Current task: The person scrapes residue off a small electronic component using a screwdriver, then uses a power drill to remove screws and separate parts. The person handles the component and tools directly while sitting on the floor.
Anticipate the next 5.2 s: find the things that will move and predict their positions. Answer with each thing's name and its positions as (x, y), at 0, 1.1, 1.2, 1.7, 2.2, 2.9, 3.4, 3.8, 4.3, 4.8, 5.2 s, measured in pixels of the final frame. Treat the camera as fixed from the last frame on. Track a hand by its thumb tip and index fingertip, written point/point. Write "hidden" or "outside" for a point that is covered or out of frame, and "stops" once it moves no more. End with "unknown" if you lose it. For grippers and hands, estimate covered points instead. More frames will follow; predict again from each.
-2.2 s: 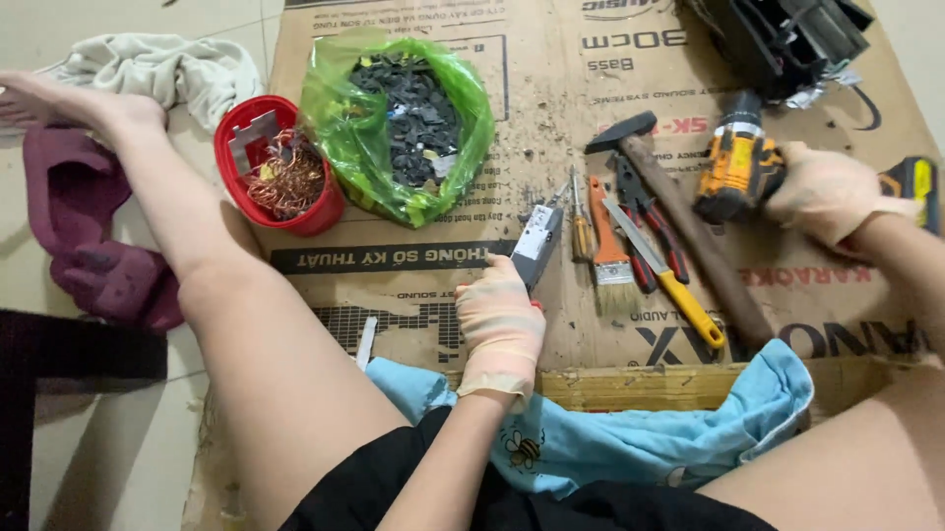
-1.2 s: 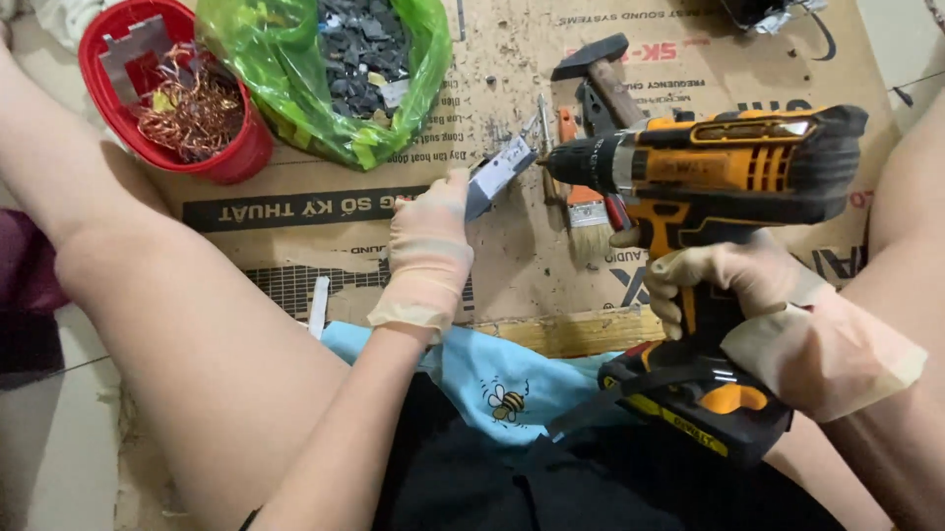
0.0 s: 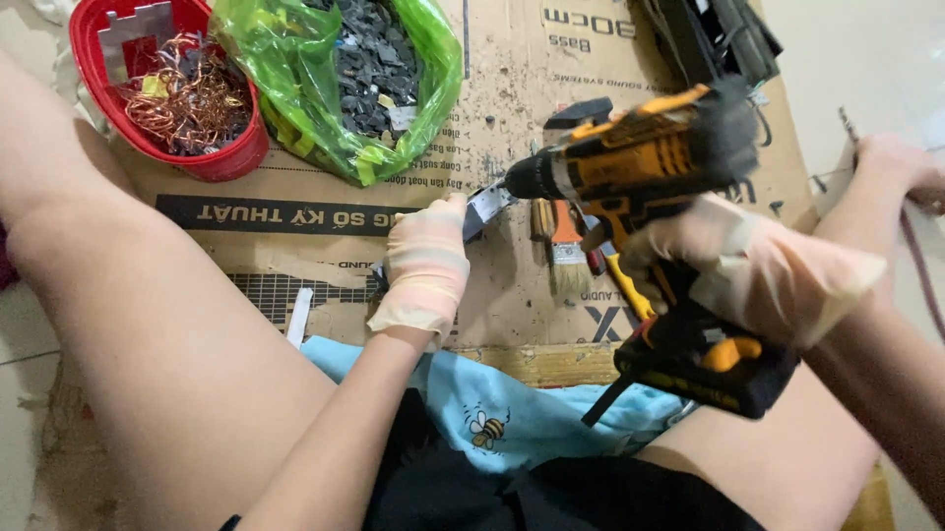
orange and black cordless drill: (657, 192) (653, 149) (650, 152) (656, 155) (661, 154) (661, 161) (660, 172) (661, 184) (664, 216) (665, 228) (665, 230)
circuit board with grey metal casing: (475, 215) (486, 209) (485, 209) (491, 208) (493, 205) (493, 206) (490, 208) stops
left hand: (437, 231)/(448, 219) (447, 197)/(455, 233) (448, 199)/(457, 236) (455, 199)/(460, 238) (459, 249)/(458, 192) (457, 233)/(455, 200) (457, 219)/(453, 208) (453, 210)/(453, 219) (447, 228)/(452, 211) stops
right hand: (765, 184)/(715, 188) (648, 228)/(655, 241) (649, 227)/(648, 252) (651, 243)/(647, 258) (639, 251)/(644, 246) (643, 248)/(647, 260) (640, 248)/(647, 254) (644, 257)/(640, 257) (636, 277)/(630, 267) (633, 292)/(618, 272) (628, 290)/(609, 272)

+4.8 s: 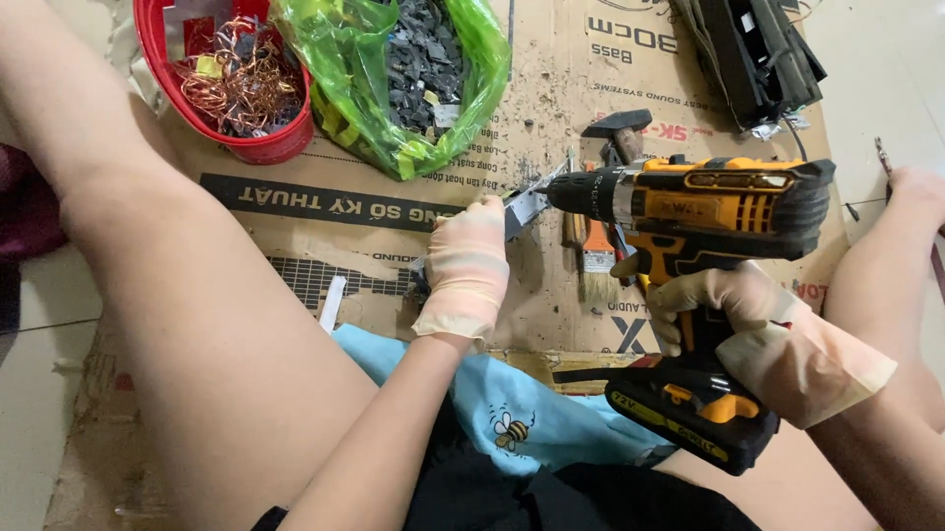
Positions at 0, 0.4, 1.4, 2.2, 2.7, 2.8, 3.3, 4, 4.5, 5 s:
orange and black cordless drill: (703, 248) (702, 250) (699, 269) (697, 272) (699, 273) (700, 273) (694, 276) (694, 277) (696, 284) (719, 285)
left hand: (471, 226)/(477, 217) (472, 230)/(480, 214) (475, 240)/(488, 223) (477, 233)/(491, 224) (477, 237)/(491, 222) (477, 237)/(490, 223) (475, 241)/(488, 223) (476, 239)/(483, 230) (476, 242)/(483, 231) (464, 249)/(474, 236)
right hand: (665, 310)/(650, 289) (658, 307)/(639, 287) (656, 325)/(624, 304) (659, 328)/(653, 325) (657, 329)/(645, 328) (654, 330)/(633, 316) (656, 333)/(657, 350) (653, 332)/(649, 345) (663, 351)/(649, 361) (682, 355)/(659, 334)

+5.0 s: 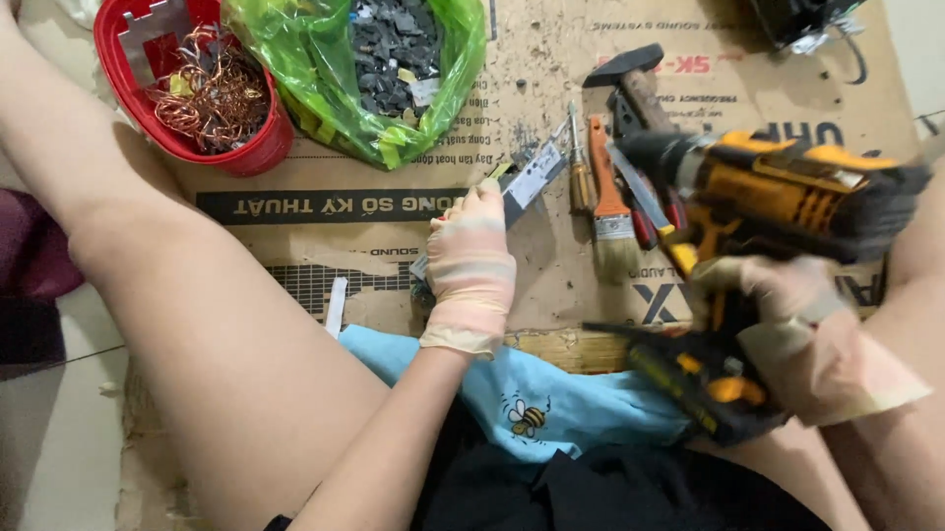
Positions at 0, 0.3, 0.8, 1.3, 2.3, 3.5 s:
orange and black cordless drill: (760, 229) (727, 151) (707, 158) (696, 149) stops
circuit board with grey metal casing: (515, 196) (509, 216) (493, 208) (489, 200) (482, 204) (511, 219)
left hand: (472, 221)/(481, 205) (475, 233)/(480, 203) (459, 240)/(467, 193) (463, 253)/(462, 195) (450, 252)/(457, 192) (484, 243)/(471, 187)
right hand: (722, 310)/(693, 289) (738, 150)/(727, 146) (711, 192)/(729, 133) (535, 197)/(553, 162) (527, 202)/(549, 167) (548, 185)/(546, 204)

